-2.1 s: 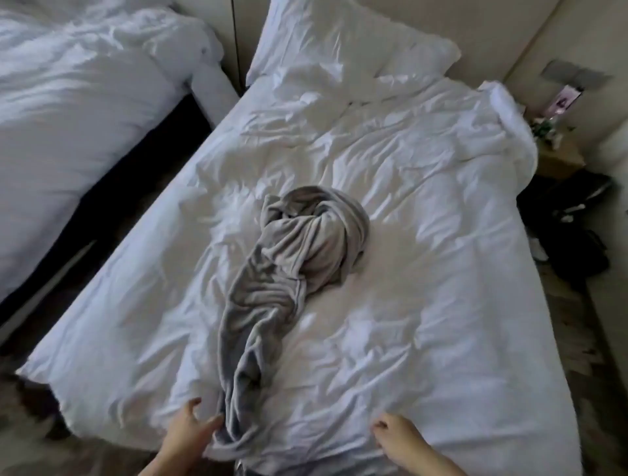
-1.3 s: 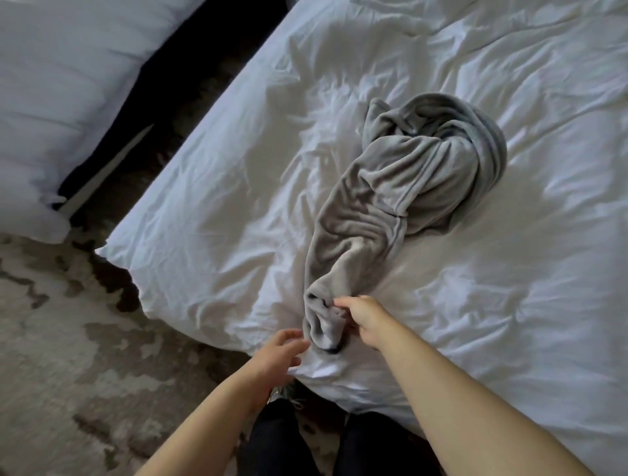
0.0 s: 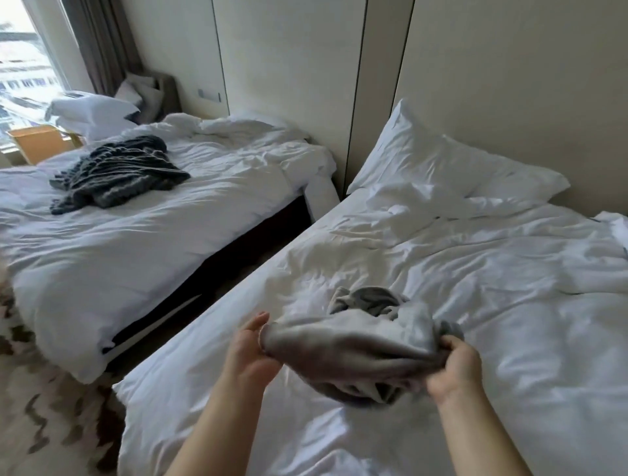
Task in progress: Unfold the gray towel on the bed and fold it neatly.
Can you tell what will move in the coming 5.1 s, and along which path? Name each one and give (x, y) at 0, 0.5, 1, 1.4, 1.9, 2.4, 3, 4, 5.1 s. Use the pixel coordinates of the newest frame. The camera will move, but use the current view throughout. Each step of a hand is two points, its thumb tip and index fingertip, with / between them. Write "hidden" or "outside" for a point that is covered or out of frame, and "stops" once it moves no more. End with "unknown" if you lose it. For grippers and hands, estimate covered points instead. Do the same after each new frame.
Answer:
gray towel: (361, 345) (383, 363) (374, 368) (384, 382) (393, 369) (375, 381) (372, 405) (524, 167) (407, 337)
left hand: (281, 311)/(290, 308) (379, 321)/(386, 323) (362, 285)/(371, 282) (316, 381)/(321, 387) (327, 381)/(324, 384) (369, 390)/(363, 360) (343, 472)/(335, 468) outside (355, 384)/(352, 387)
right hand: (428, 337)/(417, 321) (398, 353)/(380, 338) (414, 301)/(401, 305) outside (477, 437)/(467, 435) (376, 392)/(391, 367) outside outside (452, 458)/(453, 467)

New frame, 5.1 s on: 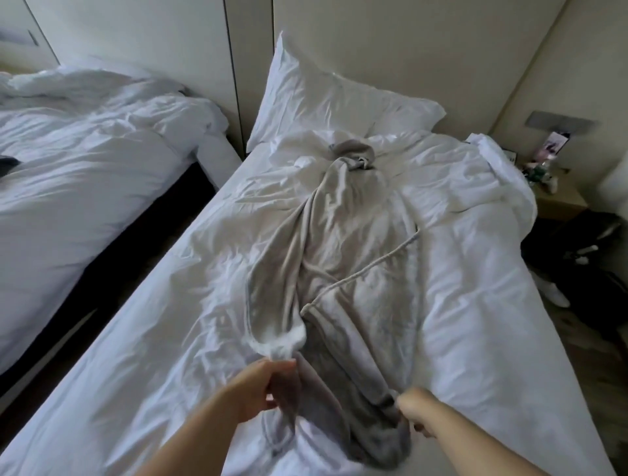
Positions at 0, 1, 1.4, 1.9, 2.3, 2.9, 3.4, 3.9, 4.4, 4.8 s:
gray towel: (339, 299) (328, 302) (346, 288) (396, 289) (376, 349) (383, 348) (345, 299) (338, 317) (315, 319) (316, 313)
left hand: (296, 373)/(294, 376) (256, 467)/(265, 468) (303, 359)/(308, 330) (343, 357)/(336, 360) (329, 403)/(344, 379) (348, 351)/(357, 355) (363, 343)/(378, 364) (356, 371)/(373, 363) (324, 373)/(338, 372) (331, 340)/(337, 351)
right hand: (398, 402)/(401, 411) (361, 389)/(367, 370) (391, 288)/(391, 292) (496, 375)/(482, 370) (489, 465)/(494, 473) (571, 426)/(547, 407) (377, 381)/(374, 381) (380, 378)/(365, 374) (312, 375)/(293, 396) (320, 390)/(316, 360)

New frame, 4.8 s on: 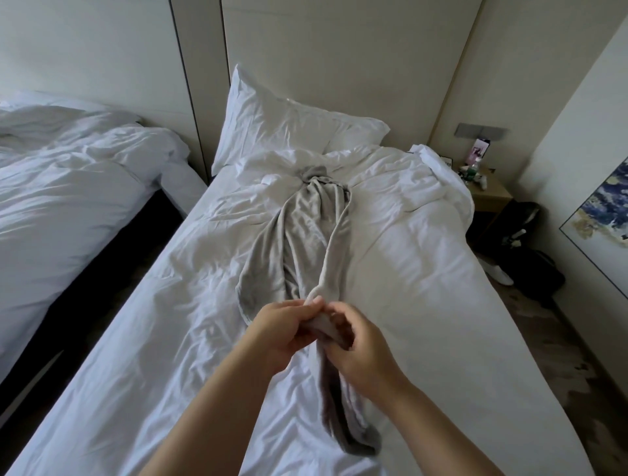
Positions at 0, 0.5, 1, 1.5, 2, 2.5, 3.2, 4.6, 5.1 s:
gray towel: (309, 280) (298, 291) (321, 263) (311, 321) (299, 292) (309, 328) outside (311, 296) (303, 384)
left hand: (323, 301)/(329, 310) (206, 306)/(201, 293) (204, 244)/(206, 240) (207, 403)/(209, 411) (281, 325)/(254, 312) (285, 387)/(274, 387) outside (218, 342)/(212, 355) (179, 456)/(168, 471)
right hand: (320, 336)/(315, 311) (401, 359)/(401, 368) (439, 273)/(436, 271) (425, 400)/(430, 400) (333, 335)/(343, 318) (341, 393)/(342, 397) outside (405, 385)/(407, 377) outside

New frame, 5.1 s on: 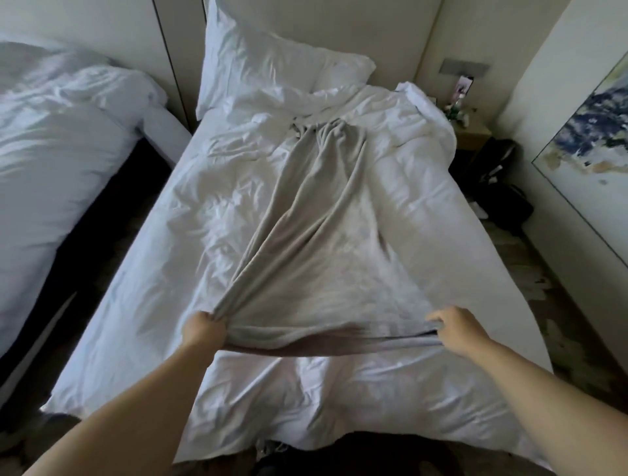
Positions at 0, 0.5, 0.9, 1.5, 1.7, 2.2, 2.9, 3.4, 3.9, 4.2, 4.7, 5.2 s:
gray towel: (319, 260) (340, 374) (324, 311) (313, 261) (309, 260) (299, 259) (323, 266) (330, 245) (350, 226) (356, 215) (359, 202) (360, 229)
left hand: (224, 318)/(217, 330) outside (236, 415)/(237, 418) (252, 334)/(246, 325) (244, 335)/(246, 324) (243, 311)/(252, 323) (270, 279)/(272, 290) (290, 264)/(286, 274) (292, 202)/(296, 212) (294, 189)/(296, 206) (273, 135)/(274, 140) (279, 189)/(277, 194)
right hand: (443, 325)/(428, 318) outside (396, 424)/(388, 425) (269, 318)/(279, 319) (275, 321)/(286, 324) (252, 309)/(243, 307) (385, 292)/(381, 292) (377, 260)/(369, 266) (410, 213)/(397, 222) (418, 192)/(408, 208) (443, 143)/(433, 138) (420, 208)/(416, 215)

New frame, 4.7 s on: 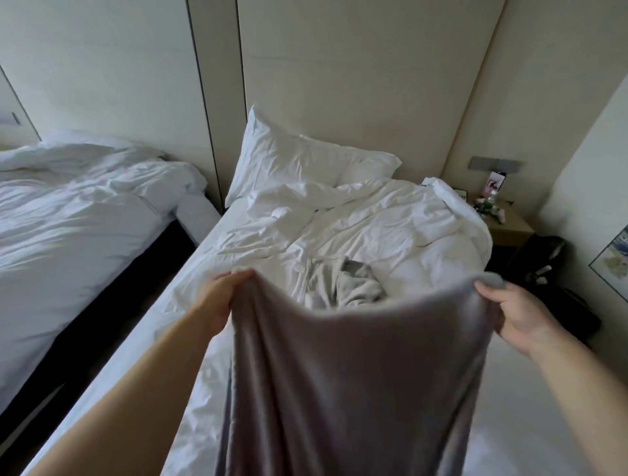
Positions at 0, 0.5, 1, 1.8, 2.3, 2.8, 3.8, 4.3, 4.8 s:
gray towel: (353, 373) (355, 406) (362, 393) (350, 417) (372, 339) (362, 364) (363, 323) (333, 414) (338, 434)
left hand: (255, 277)/(256, 281) (260, 333)/(257, 339) (275, 330)/(278, 329) (313, 428)/(303, 437) (325, 274)/(317, 290) (286, 282)/(301, 277) (279, 234)/(289, 238) (253, 409)/(242, 416) (273, 400)/(264, 420)
right hand: (468, 299)/(454, 292) (440, 380)/(435, 395) (437, 369)/(426, 366) (424, 448)/(418, 456) (452, 238)/(445, 238) (460, 320)/(459, 325) (462, 237)/(457, 231) outside (420, 445)/(414, 451)

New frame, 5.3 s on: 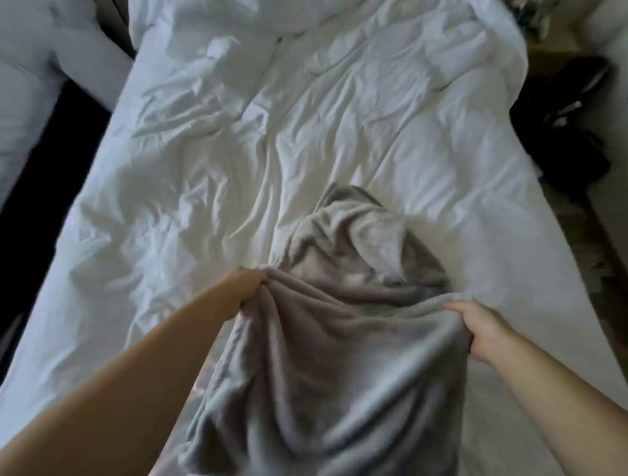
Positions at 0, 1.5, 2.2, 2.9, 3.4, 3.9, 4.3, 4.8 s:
gray towel: (348, 343) (343, 358) (349, 356) (343, 134) (329, 220) (336, 221) (336, 253) (333, 304)
left hand: (267, 279)/(265, 284) (269, 314)/(256, 317) (283, 292)/(277, 300) outside (276, 233)/(266, 248) (264, 168)/(254, 185) (265, 277)/(262, 293) (268, 380)/(263, 376)
right hand: (437, 305)/(434, 303) (399, 331)/(402, 316) (384, 321)/(396, 294) (412, 31)/outside (386, 242)/(388, 254) (402, 201)/(409, 212) (400, 292)/(398, 305) (407, 405)/(401, 416)

